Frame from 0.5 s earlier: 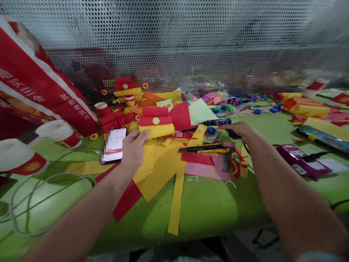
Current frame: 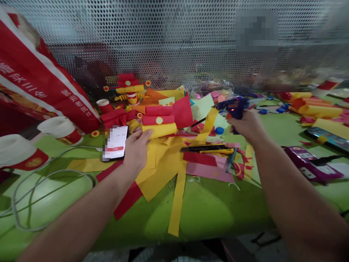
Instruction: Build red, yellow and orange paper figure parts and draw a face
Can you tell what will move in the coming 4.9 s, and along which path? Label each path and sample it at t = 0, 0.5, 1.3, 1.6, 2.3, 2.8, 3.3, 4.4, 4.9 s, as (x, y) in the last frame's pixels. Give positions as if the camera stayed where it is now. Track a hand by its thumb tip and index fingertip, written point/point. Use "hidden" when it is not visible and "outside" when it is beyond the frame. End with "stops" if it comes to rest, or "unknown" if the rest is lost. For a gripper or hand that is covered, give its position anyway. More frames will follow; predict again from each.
red and yellow rolled paper hat: (159, 122) (160, 122) (164, 121) (165, 121) (165, 120) (164, 119) (162, 118) (158, 116) (155, 115)
blue hot glue gun: (234, 105) (224, 112) (195, 134) (194, 135) (193, 137) (196, 134) (199, 131) (212, 118) (236, 114)
left hand: (153, 131)/(149, 136) (155, 131)/(151, 134) (160, 135)/(160, 133) (161, 136)/(160, 140) (161, 136)/(158, 143) (160, 134)/(161, 134) (159, 133)/(157, 132) (155, 131)/(154, 131) (152, 129)/(150, 128)

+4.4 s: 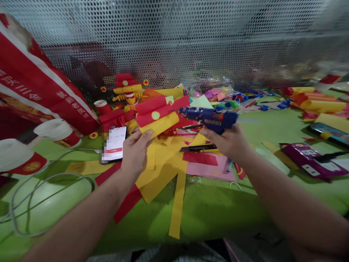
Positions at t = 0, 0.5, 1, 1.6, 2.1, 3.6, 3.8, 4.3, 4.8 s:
red and yellow rolled paper hat: (156, 116) (152, 115) (151, 114) (150, 116) (156, 119) (170, 127) stops
thin red paper stick: hidden hidden hidden hidden (179, 123) (171, 130) stops
blue hot glue gun: hidden (238, 112) (227, 123) (235, 126) stops
left hand: (153, 131)/(152, 132) (150, 130)/(148, 129) (149, 128)/(147, 127) (149, 130)/(147, 130) (152, 130)/(150, 130) (163, 137)/(161, 137) (163, 137)/(161, 138) (164, 138)/(163, 137) (163, 139)/(161, 139)
right hand: (199, 129)/(199, 128) (230, 111)/(229, 120) (219, 114)/(220, 117) (191, 136)/(190, 136) (200, 125)/(199, 126) (194, 129)/(191, 130) stops

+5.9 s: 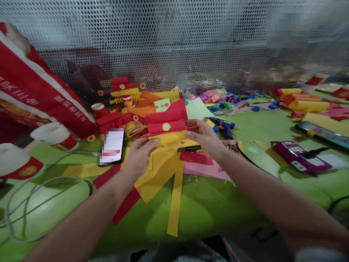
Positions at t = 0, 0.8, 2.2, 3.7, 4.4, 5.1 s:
left hand: (159, 140)/(157, 140) (164, 140)/(163, 136) (162, 140)/(159, 143) (163, 141)/(158, 135) (163, 140)/(159, 132) (159, 138)/(154, 131)
right hand: (183, 133)/(185, 125) (181, 135)/(184, 125) (180, 136)/(182, 126) (178, 138)/(181, 136) (179, 138)/(182, 134) (180, 137)/(184, 128)

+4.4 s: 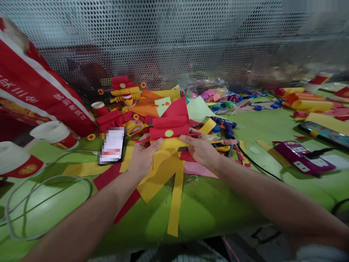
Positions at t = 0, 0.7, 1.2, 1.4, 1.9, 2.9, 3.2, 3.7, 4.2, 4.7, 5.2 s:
red and yellow rolled paper hat: (169, 134) (165, 130) (169, 127) (165, 125) (150, 118) (148, 121) (152, 124) (152, 123) (118, 106) (149, 119) (148, 121)
thin red paper stick: (169, 138) (165, 134) (168, 129) (165, 128) (151, 122) (148, 125) (152, 127) (152, 127) (121, 110) (150, 122) (149, 124)
left hand: (164, 139)/(159, 131) (159, 137)/(155, 130) (161, 138)/(156, 140) (159, 136)/(156, 137) (146, 131)/(141, 133) (144, 131)/(138, 135) (149, 135)/(145, 136) (147, 134)/(143, 136) (115, 120)/(110, 123) (142, 131)/(138, 133) (138, 131)/(135, 131)
right hand: (180, 137)/(183, 133) (181, 137)/(185, 127) (183, 131)/(188, 125) (182, 133)/(186, 126) (192, 125)/(196, 133) (197, 124)/(202, 133) (193, 127)/(191, 126) (195, 122)/(195, 130) (195, 121)/(195, 123) (188, 130)/(187, 124) (188, 132)/(185, 129)

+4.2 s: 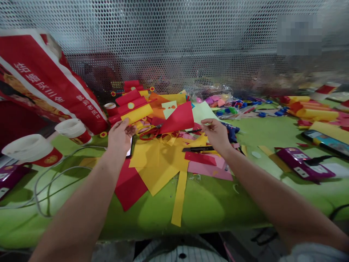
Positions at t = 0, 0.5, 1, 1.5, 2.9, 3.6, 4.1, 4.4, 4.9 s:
red and yellow rolled paper hat: (132, 107) (158, 121) (157, 123) (149, 121) stops
thin red paper stick: (134, 111) (159, 123) (157, 124) (149, 121) hidden hidden hidden hidden hidden
large yellow paper sheet: (162, 169) (162, 169) (162, 169) (162, 169) (162, 169) (162, 169) (162, 169) (162, 169) (165, 154)
red rectangular paper sheet: (129, 184) (129, 184) (129, 184) (129, 184) (129, 184) (129, 184) (129, 184) (129, 184) (127, 165)
left hand: (128, 119)/(124, 122) (152, 130)/(148, 132) (147, 130)/(145, 130) (139, 130)/(137, 128) (170, 184)/(170, 178) (171, 181)/(168, 174) (172, 181)/(167, 176) (172, 179)/(168, 175) (153, 170)/(159, 173)
right hand: (200, 124)/(200, 126) (193, 131)/(192, 126) (193, 133)/(190, 131) (201, 129)/(202, 135) (181, 175)/(178, 176) (175, 173)/(174, 174) (175, 175)/(175, 176) (174, 174)/(174, 175) (177, 164)/(174, 166)

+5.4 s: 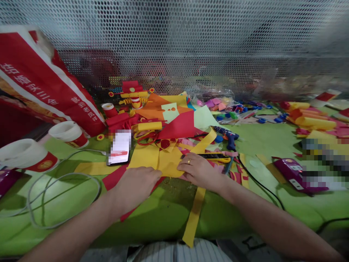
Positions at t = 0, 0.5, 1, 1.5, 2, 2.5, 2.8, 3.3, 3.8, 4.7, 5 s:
folded red paper cutout: (129, 122) (129, 122) (129, 122) (129, 120) (129, 119) (132, 105) (177, 127) (186, 150) stops
long yellow paper strip: (195, 211) (194, 208) (191, 210) (187, 209) hidden hidden hidden hidden hidden hidden hidden
large yellow paper sheet: (166, 165) (167, 166) (169, 166) (158, 172) stops
red rectangular paper sheet: (117, 182) (119, 182) (119, 182) (125, 187) stops
left hand: (154, 179)/(158, 181) (157, 182)/(162, 177) (163, 180)/(167, 175) (142, 133)/(141, 132) (131, 119)/(118, 126) (126, 106)/(126, 108) (168, 133)/(165, 135) (182, 149)/(182, 157) (189, 165)/(185, 155) (182, 160)/(179, 148) (180, 158)/(179, 149)
right hand: (181, 170)/(178, 172) (184, 189)/(177, 182) (194, 203)/(190, 200) (190, 201)/(189, 200) (176, 172)/(176, 172) (176, 166)/(175, 168) (182, 152)/(182, 145) (185, 150)/(187, 153) (187, 148)/(191, 153) (196, 143)/(197, 144) (195, 143)/(198, 144)

